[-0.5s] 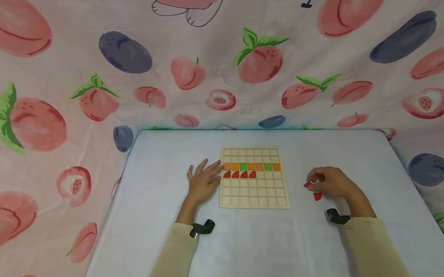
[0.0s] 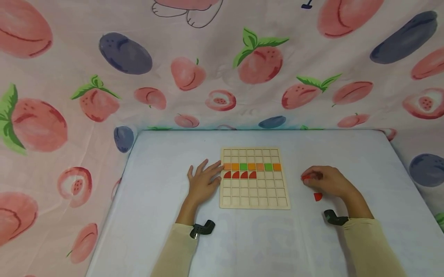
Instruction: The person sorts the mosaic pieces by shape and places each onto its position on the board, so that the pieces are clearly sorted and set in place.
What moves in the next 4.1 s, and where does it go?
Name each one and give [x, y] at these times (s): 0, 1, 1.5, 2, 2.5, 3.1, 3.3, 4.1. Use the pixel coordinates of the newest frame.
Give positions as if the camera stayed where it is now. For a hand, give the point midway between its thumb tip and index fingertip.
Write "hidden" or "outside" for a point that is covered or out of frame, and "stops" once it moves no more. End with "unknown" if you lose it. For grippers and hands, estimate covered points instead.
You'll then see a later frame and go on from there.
red quarter-circle mosaic piece: [306, 178] [288, 176] [272, 175] [264, 173] [262, 176] stops
right hand: [303, 180] [288, 174] [275, 173] [267, 172] stops

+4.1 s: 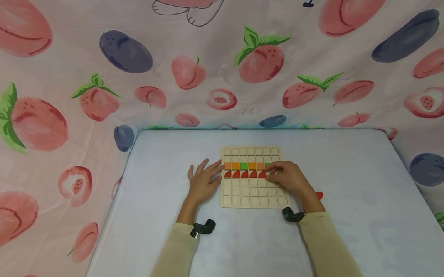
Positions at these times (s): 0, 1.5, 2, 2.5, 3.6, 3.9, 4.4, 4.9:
red quarter-circle mosaic piece: [320, 195] [313, 192] [313, 190] [311, 186] [296, 177] [288, 175] [274, 173] [270, 172]
right hand: [267, 174] [311, 190] [310, 189] [311, 187] [295, 175] [288, 174] [276, 170] [273, 169]

